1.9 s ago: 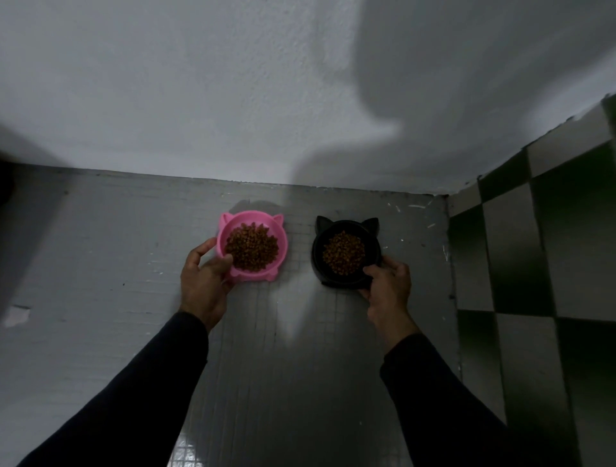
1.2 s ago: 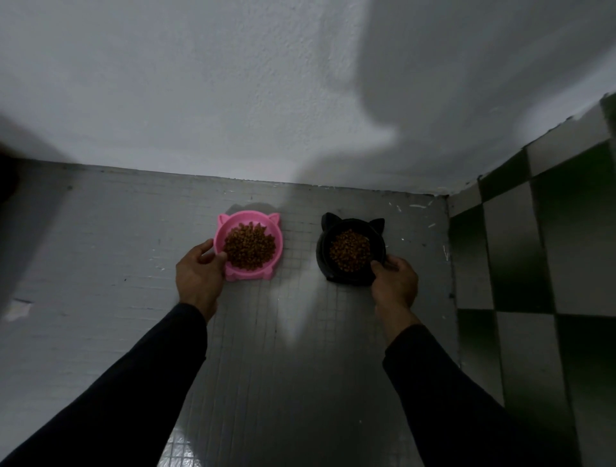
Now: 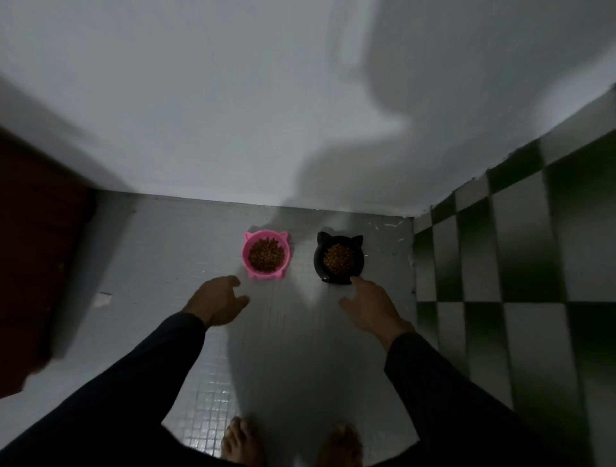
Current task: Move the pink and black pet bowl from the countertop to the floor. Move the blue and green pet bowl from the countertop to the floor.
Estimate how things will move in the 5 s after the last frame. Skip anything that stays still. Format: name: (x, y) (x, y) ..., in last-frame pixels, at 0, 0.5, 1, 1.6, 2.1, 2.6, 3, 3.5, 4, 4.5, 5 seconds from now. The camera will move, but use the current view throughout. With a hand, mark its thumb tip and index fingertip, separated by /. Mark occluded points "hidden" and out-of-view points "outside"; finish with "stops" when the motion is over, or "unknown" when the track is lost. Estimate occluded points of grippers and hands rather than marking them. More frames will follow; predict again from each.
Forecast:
left hand: (249, 295)/(235, 278) (170, 338)/(155, 251) unknown
right hand: (339, 298)/(354, 278) (483, 334)/(481, 274) unknown

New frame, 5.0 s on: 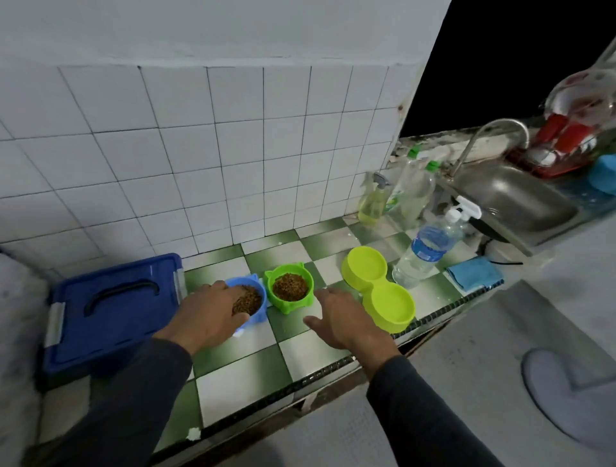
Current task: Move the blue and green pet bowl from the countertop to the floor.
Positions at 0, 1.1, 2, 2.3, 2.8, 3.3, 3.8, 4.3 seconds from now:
blue cat-ear pet bowl: (244, 301) (244, 301) (243, 302) (242, 299) (244, 290) (247, 259) (242, 238) (215, 222)
green cat-ear pet bowl: (290, 288) (290, 288) (290, 288) (289, 285) (291, 271) (300, 242) (298, 215) (280, 191)
left hand: (248, 312)/(242, 290) (238, 311)/(226, 302) (229, 311)/(227, 313) (230, 309)/(224, 307) (234, 300)/(219, 288) (235, 271)/(218, 258) (227, 250)/(212, 237) (199, 235)/(174, 229)
right hand: (305, 317)/(317, 296) (299, 290)/(305, 280) (307, 290)/(312, 287) (308, 288)/(307, 285) (307, 272)/(300, 265) (320, 240)/(315, 232) (320, 214)/(315, 203) (303, 185)/(297, 175)

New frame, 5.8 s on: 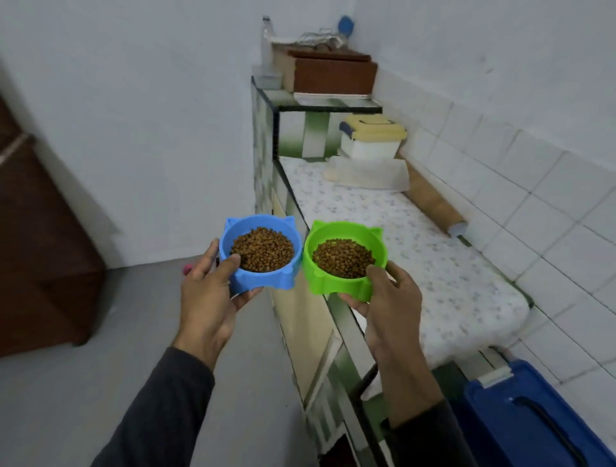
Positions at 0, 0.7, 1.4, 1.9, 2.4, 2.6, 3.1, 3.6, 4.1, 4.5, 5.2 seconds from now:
blue cat-ear pet bowl: (261, 252) (162, 199) (151, 170) (160, 174) (171, 203) (177, 221) (187, 256) (192, 277) (195, 289) stops
green cat-ear pet bowl: (344, 258) (221, 185) (195, 159) (197, 164) (202, 195) (205, 211) (213, 248) (219, 269) (225, 279) stops
left hand: (238, 256)/(220, 238) (140, 206)/(127, 194) (135, 175)/(127, 166) (149, 179)/(141, 174) (162, 208)/(154, 205) (168, 225)/(162, 222) (179, 261)/(174, 258) (186, 281)/(180, 278) (188, 292)/(183, 292) stops
right hand: (370, 269)/(373, 259) (242, 193)/(245, 183) (209, 168)/(216, 164) (210, 172)/(216, 167) (212, 203)/(217, 196) (214, 218)/(219, 211) (221, 253)/(225, 248) (227, 274)/(231, 270) (233, 282)/(237, 279) (235, 285)/(238, 282) (236, 285)/(235, 285)

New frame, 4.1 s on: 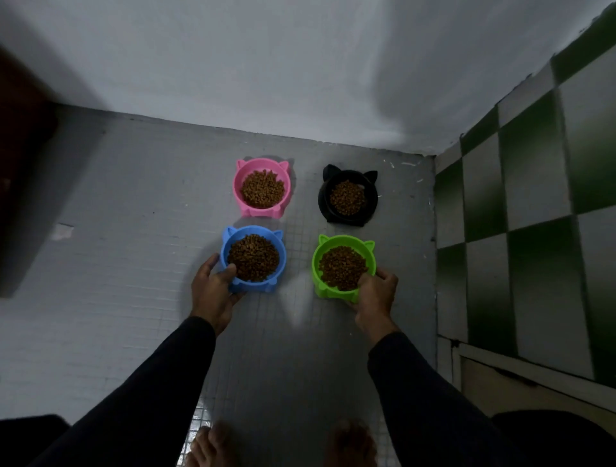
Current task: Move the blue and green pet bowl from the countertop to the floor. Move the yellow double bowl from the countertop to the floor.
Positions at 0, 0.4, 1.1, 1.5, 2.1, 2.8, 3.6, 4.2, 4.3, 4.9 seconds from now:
left hand: (234, 267)/(224, 253) (231, 266)/(236, 260) (229, 267)/(231, 264) (228, 272)/(231, 272) (239, 277)/(224, 268) (226, 311)/(218, 284) unknown
right hand: (359, 279)/(371, 269) (361, 283)/(369, 273) (364, 283)/(359, 278) (370, 285)/(365, 278) (353, 290)/(372, 277) (370, 325)/(380, 327) unknown

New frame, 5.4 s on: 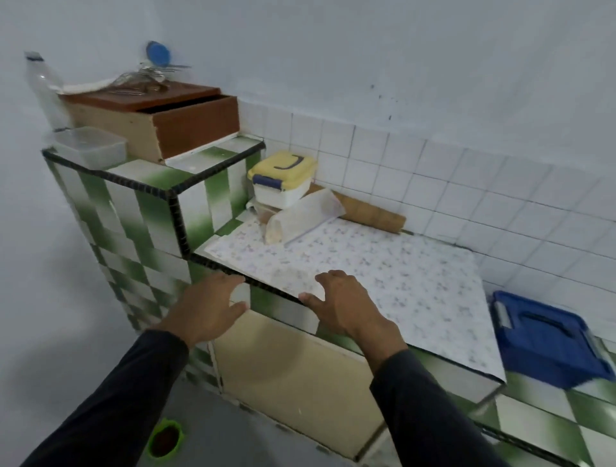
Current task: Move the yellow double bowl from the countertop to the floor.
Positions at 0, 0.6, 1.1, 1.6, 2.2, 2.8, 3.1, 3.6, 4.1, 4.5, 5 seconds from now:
left hand: (248, 302)/(240, 279) (509, 368)/(490, 336) outside outside outside outside outside outside outside outside outside
right hand: (302, 292)/(319, 281) (585, 391)/(591, 381) outside outside outside outside outside outside outside outside outside

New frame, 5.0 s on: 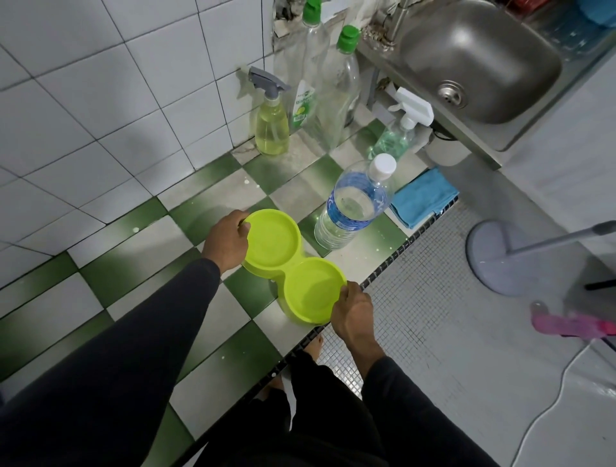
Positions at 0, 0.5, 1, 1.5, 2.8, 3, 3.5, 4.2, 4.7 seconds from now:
yellow double pet bowl: (292, 267) (291, 268) (275, 274) (254, 274) (140, 362) (80, 434) outside hidden hidden
left hand: (244, 224)/(246, 220) (226, 229)/(228, 234) (188, 250)/(202, 235) (149, 266)/(159, 248) outside outside outside unknown
right hand: (351, 292)/(340, 298) (358, 273)/(354, 269) (354, 266)/(349, 261) (348, 253)/(342, 240) (228, 243)/(214, 244) (165, 287)/(148, 289) outside unknown

